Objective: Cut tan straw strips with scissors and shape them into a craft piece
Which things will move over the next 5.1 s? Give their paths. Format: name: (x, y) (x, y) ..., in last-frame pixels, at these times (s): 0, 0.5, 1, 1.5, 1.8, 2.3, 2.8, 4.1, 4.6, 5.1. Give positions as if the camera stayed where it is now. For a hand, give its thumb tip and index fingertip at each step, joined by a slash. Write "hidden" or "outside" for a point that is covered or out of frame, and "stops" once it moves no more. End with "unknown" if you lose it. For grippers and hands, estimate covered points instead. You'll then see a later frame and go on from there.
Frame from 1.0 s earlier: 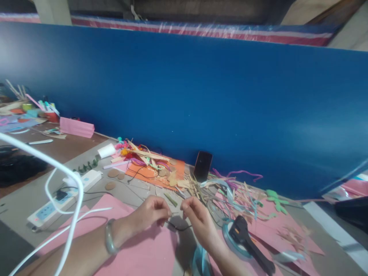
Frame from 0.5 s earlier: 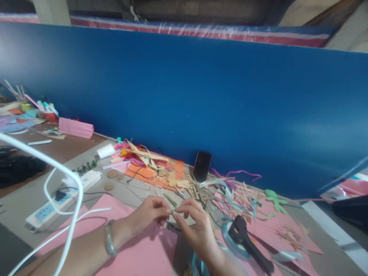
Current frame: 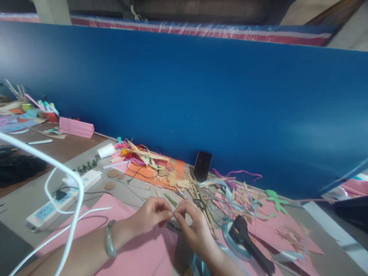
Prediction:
left hand: (174, 212)/(170, 217) (175, 212)/(171, 217) (174, 216)/(170, 220) (173, 211)/(169, 217) (175, 209)/(172, 216) (175, 212)/(171, 220) (174, 217)/(171, 220) (175, 208)/(171, 213) (174, 212)/(170, 209) (176, 224)/(178, 211)
right hand: (176, 211)/(178, 220) (176, 212)/(177, 221) (177, 213)/(177, 220) (184, 210)/(185, 217) (183, 210)/(179, 204) (178, 212)/(179, 219) (175, 213)/(174, 205) (178, 212)/(177, 214) (175, 215)/(175, 221) (178, 211)/(181, 220)

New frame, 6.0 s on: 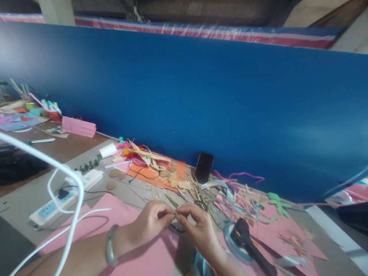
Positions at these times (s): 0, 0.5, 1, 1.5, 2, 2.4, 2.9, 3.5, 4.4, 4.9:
short tan straw piece: (175, 214) (176, 215) (174, 211) (176, 216) (174, 216) (175, 216) (175, 220) (176, 230) (161, 190) (155, 177)
left hand: (176, 214)/(174, 223) (177, 216)/(173, 223) (172, 204)/(169, 215) (177, 216)/(171, 222) (174, 218)/(169, 217) (172, 215)/(172, 218) (173, 218)/(173, 221) (176, 228)/(175, 233) (160, 190)/(156, 193) (152, 177)/(149, 187)
right hand: (177, 213)/(177, 216) (179, 211)/(180, 220) (181, 209)/(182, 217) (178, 210)/(179, 219) (178, 211)/(179, 219) (178, 210)/(180, 220) (179, 217)/(178, 222) (180, 228)/(179, 235) (198, 234)/(190, 241) (189, 212)/(186, 218)

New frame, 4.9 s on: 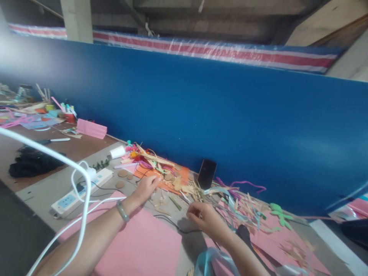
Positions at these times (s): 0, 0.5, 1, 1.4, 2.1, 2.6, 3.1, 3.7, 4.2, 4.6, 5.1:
long tan straw strip: hidden hidden hidden hidden hidden hidden hidden hidden (192, 180) (181, 183) (175, 188)
left hand: (158, 178)/(155, 187) (156, 180)/(154, 185) (149, 176)/(152, 173) (160, 198)/(162, 202) (155, 196)/(158, 201) (154, 189)/(156, 191) (157, 200)/(160, 199) (156, 196)/(160, 199) (154, 191)/(158, 190) (154, 194)/(159, 194) (163, 194)/(165, 198)
right hand: (193, 213)/(189, 218) (195, 182)/(193, 182) (205, 190)/(203, 192) (204, 201)/(203, 201) (214, 195)/(208, 196) (198, 191)/(196, 195) (181, 203)/(183, 204) (186, 198)/(187, 201) (204, 191)/(202, 190) (190, 192)/(192, 194) (185, 194)/(187, 196)

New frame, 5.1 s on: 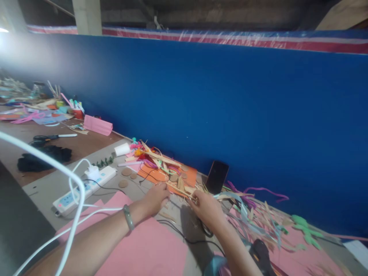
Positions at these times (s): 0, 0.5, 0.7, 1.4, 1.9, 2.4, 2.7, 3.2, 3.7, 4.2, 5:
short tan straw piece: hidden hidden hidden (175, 195) (179, 193) (176, 192) (175, 195) (177, 197) (179, 191) (176, 198) (170, 201)
long tan straw strip: (181, 192) (178, 190) (180, 185) (180, 187) (186, 175) (169, 185) (170, 187) (172, 186) (186, 176) (171, 186) (179, 186)
left hand: (168, 198)/(170, 202) (161, 183)/(162, 182) (164, 182)/(163, 182) (176, 194)/(173, 194) (176, 195)/(174, 198) (176, 193)/(173, 197) (178, 195)/(177, 200) (180, 197)/(180, 200) (176, 193)/(173, 197) (177, 197)/(176, 200) (148, 182)/(151, 185)
right hand: (192, 200)/(194, 202) (191, 200)/(193, 203) (189, 197)/(193, 203) (176, 198)/(179, 201) (186, 189)/(185, 190) (177, 194)/(177, 199) (176, 192)/(180, 204) (179, 192)/(185, 204) (192, 187)/(194, 195) (177, 191)/(181, 204) (180, 196)/(185, 201)

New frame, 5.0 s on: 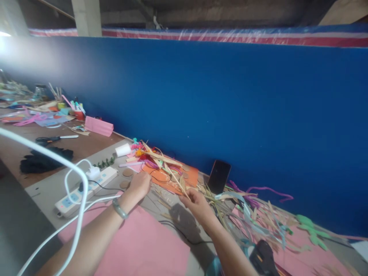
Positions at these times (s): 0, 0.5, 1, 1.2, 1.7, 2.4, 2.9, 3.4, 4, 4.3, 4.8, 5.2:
short tan straw piece: (171, 201) (168, 202) (176, 199) (177, 198) (177, 195) (178, 193) (179, 193) (179, 197) (177, 195) (161, 169) stops
long tan straw strip: (180, 186) (179, 187) (180, 187) (180, 185) (183, 181) (187, 179) (187, 182) (189, 182) (187, 180) (182, 190) (182, 223) (182, 223)
left hand: (150, 183)/(152, 185) (161, 200)/(161, 204) (175, 203)/(174, 202) (178, 203)/(175, 205) (176, 196)/(173, 197) (173, 196)/(174, 199) (178, 196)/(175, 201) (179, 200)/(176, 205) (175, 198)/(172, 200) (164, 176)/(161, 175) (163, 176)/(159, 176) (164, 177)/(161, 179)
right hand: (181, 196)/(187, 202) (180, 197)/(187, 202) (179, 197)/(184, 204) (178, 195)/(182, 202) (181, 192)/(185, 202) (184, 193)/(188, 200) (179, 193)/(183, 196) (180, 194)/(185, 200) (183, 191)/(188, 200) (190, 196)/(188, 200) (198, 206)/(197, 209) (211, 216)/(209, 213)

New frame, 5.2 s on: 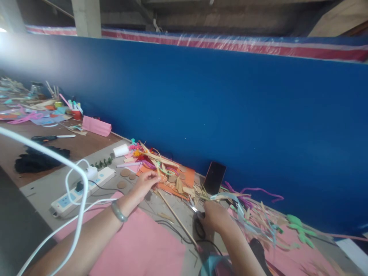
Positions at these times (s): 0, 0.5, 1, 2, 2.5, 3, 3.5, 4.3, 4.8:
short tan straw piece: (159, 172) (158, 172) (162, 178) (168, 183) (168, 185) (168, 184) (168, 184) (168, 184) (175, 194)
black-handled scissors: (198, 220) (198, 219) (199, 216) (177, 194) (173, 196) (173, 195) (173, 195) (175, 195) (182, 185)
left hand: (162, 177)/(159, 179) (161, 177)/(158, 178) (166, 183)/(162, 184) (171, 184)/(169, 190) (171, 185)/(170, 189) (171, 184)/(169, 189) (171, 184)/(170, 190) (171, 184)/(168, 190) (175, 196)/(172, 200)
right hand: (206, 215)/(205, 213) (205, 225)/(204, 218) (214, 225)/(206, 216) (177, 203)/(185, 203) (173, 204)/(183, 206) (173, 205)/(184, 206) (172, 203)/(185, 206) (174, 201)/(186, 205) (176, 197)/(183, 199)

